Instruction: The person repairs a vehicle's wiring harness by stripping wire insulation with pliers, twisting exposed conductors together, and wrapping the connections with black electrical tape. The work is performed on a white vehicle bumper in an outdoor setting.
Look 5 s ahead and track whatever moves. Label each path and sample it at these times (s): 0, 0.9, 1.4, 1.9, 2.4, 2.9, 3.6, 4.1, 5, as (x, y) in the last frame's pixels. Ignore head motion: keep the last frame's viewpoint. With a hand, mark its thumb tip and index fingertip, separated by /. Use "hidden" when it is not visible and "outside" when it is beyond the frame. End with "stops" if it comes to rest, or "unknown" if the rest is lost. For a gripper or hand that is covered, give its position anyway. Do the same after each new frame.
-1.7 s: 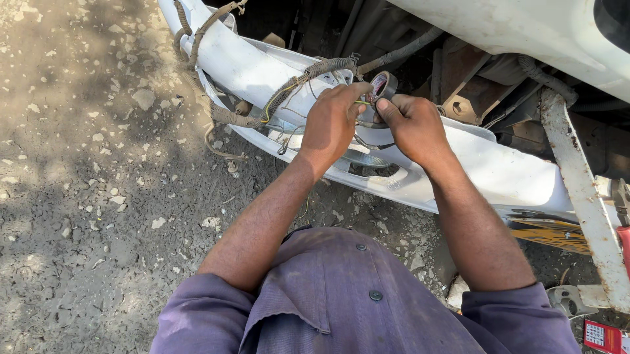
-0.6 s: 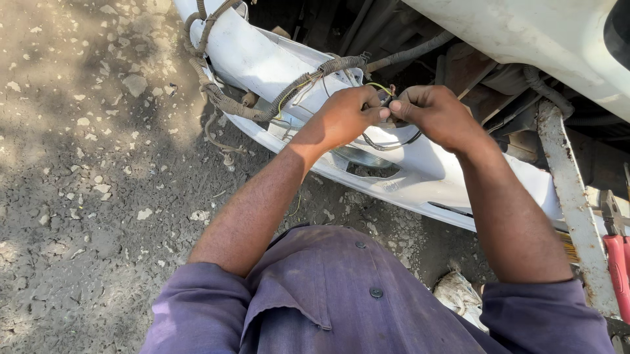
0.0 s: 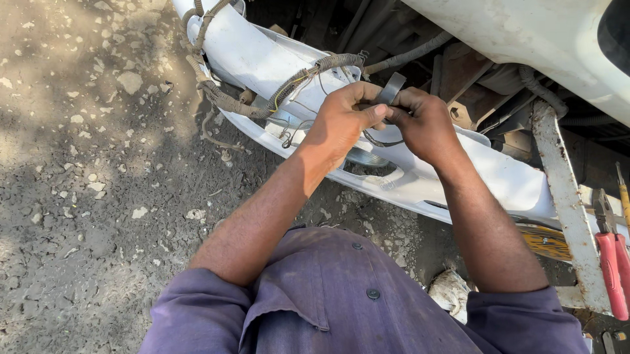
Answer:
black electrical tape roll: (391, 89) (391, 114) (392, 94) (374, 109) (379, 107) (385, 104) (393, 98) (381, 93) (376, 120)
left hand: (391, 102)/(385, 98) (384, 103)/(378, 114) (392, 81)/(382, 92) (367, 85)/(369, 108) (404, 73)/(390, 85) (384, 105)/(375, 100) (390, 77)/(377, 84) (365, 77)/(373, 94) (388, 75)/(381, 96)
right hand: (383, 111)/(384, 102) (391, 100)/(390, 107) (377, 112)/(384, 115) (382, 107)/(378, 102) (383, 115)/(388, 109) (393, 94)/(385, 108) (379, 110)/(385, 107) (389, 98)/(386, 105) (382, 111)/(394, 101)

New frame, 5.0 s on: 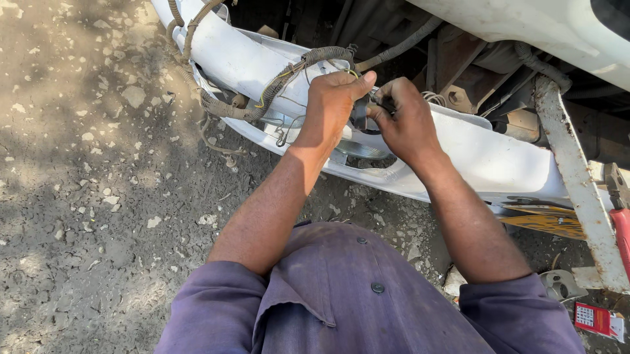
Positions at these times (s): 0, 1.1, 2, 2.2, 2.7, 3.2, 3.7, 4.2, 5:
black electrical tape roll: (365, 115) (365, 119) (381, 111) (376, 111) (402, 94) (373, 86) (380, 89) (368, 84) (374, 93)
left hand: (373, 69)/(368, 91) (379, 80)/(366, 99) (386, 92)/(382, 88) (389, 88)/(383, 87) (384, 77)/(370, 94) (371, 106)/(363, 93) (374, 97)/(371, 84) (371, 101)/(361, 92) (368, 102)/(364, 86)
right hand: (371, 106)/(382, 95) (365, 111)/(385, 90) (385, 121)/(394, 87) (380, 111)/(389, 96) (399, 84)/(394, 81) (384, 103)/(383, 67) (368, 114)/(371, 108) (379, 88)/(378, 109) (382, 83)/(377, 111)

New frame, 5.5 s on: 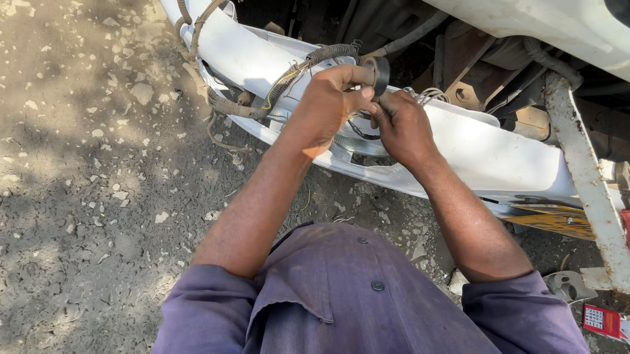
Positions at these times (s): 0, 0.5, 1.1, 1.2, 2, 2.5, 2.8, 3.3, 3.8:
black electrical tape roll: (377, 77) (370, 100) (378, 101) (373, 91) (384, 93) (378, 94) (389, 47) (388, 96) (374, 111)
wiring harness with corrugated sleeve: (325, 56) (325, 62) (328, 55) (326, 55) (330, 54) (338, 55) (338, 54) (339, 60) (342, 60)
left hand: (371, 87)/(371, 83) (368, 105)/(360, 104) (380, 76)/(362, 73) (372, 79)/(359, 79) (384, 68)/(364, 71) (359, 83)/(370, 78) (370, 80)/(381, 62) (380, 91)/(377, 76) (379, 103)/(381, 101)
right hand: (368, 106)/(374, 112) (377, 94)/(374, 109) (369, 102)/(376, 103) (373, 98)/(377, 104) (376, 95)/(382, 94) (372, 78)/(393, 87) (371, 73)/(402, 33) (381, 76)/(382, 80) (368, 79)/(370, 86)

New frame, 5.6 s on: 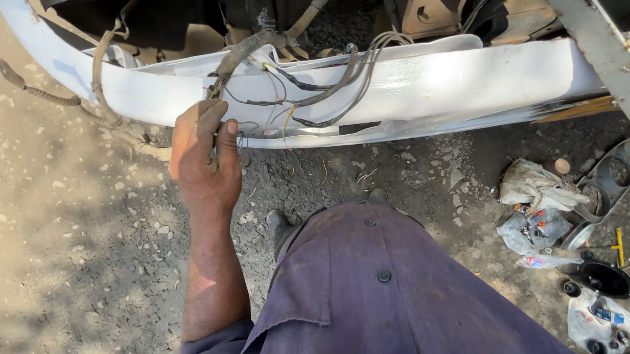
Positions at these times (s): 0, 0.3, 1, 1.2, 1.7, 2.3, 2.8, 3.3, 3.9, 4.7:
red-handled pliers: hidden hidden hidden hidden hidden hidden (614, 83) (463, 134) (309, 186) (279, 190)
wiring harness with corrugated sleeve: (236, 65) (212, 80) (217, 93) (231, 81) (226, 75) stops
thin white wire piece: hidden hidden hidden (261, 154) (286, 173) (328, 207) (243, 167) (260, 185) (274, 200) (279, 216)
left hand: (235, 121)/(225, 106) (212, 133)/(206, 123) (182, 161)/(171, 153) (201, 170)/(195, 163) (287, 177)/(285, 166) (267, 164)/(276, 156) (240, 172)/(240, 162) (258, 157)/(261, 143) (261, 188)/(264, 186) (257, 190)/(263, 188)

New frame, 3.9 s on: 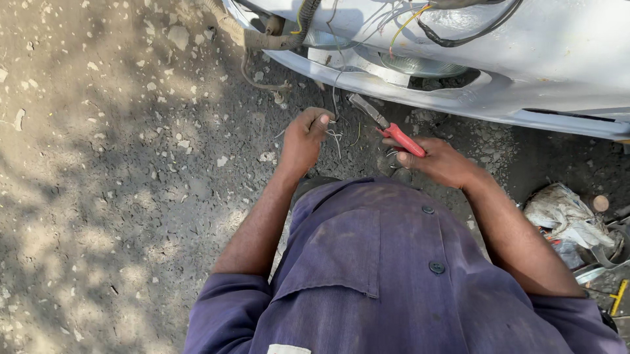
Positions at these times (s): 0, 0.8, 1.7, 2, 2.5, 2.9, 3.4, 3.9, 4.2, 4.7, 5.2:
red-handled pliers: (391, 130) (370, 119) (427, 134) (435, 145) (406, 136) (411, 118) (426, 122) (440, 141) (429, 120) (428, 131) (425, 139)
thin white wire piece: (335, 137) (339, 153) hidden hidden outside outside (449, 72) (481, 105) (477, 65) (506, 79) (477, 113)
left hand: (328, 119)/(330, 119) (329, 116)/(333, 119) (353, 55)/(351, 45) (364, 91)/(365, 79) (376, 35)/(371, 33) (390, 57)/(386, 54) (412, 90)/(408, 78) (429, 106)/(422, 104) (428, 84)/(419, 90) (435, 83)/(423, 83) (455, 68)/(433, 61)
right hand: (397, 161)/(388, 141) (381, 151)/(371, 140) (432, 162)/(429, 147) (444, 183)/(420, 173) (411, 180)/(393, 149) (403, 156)/(398, 123) (407, 154)/(412, 126) (420, 167)/(423, 147) (417, 167)/(414, 158) (408, 180)/(403, 151) (418, 171)/(414, 165)

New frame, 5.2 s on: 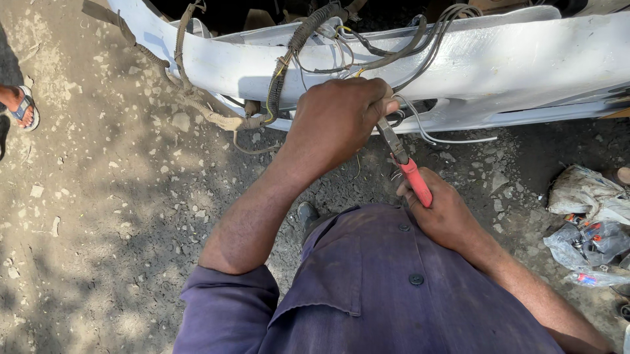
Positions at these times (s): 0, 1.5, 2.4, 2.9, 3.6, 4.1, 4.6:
red-handled pliers: (405, 163) (418, 158) (408, 159) (407, 150) (485, 158) (424, 146) (372, 135)
wiring harness with corrugated sleeve: (297, 43) (297, 43) (297, 43) (297, 43) (297, 43) (279, 46) (285, 45)
thin white wire piece: (429, 137) (421, 103) (452, 106) (463, 80) (531, 114) hidden hidden
left hand: (393, 107)/(377, 104) (395, 131)/(385, 134) (389, 142)/(413, 96) (388, 146)/(420, 83) (349, 132)/(348, 121) (334, 121)/(332, 117) (331, 125)/(328, 121)
right hand: (407, 194)/(403, 189) (409, 192)/(404, 161) (398, 200)/(388, 179) (395, 194)/(386, 169) (458, 200)/(456, 202) (420, 196)/(411, 154) (390, 161)/(384, 133)

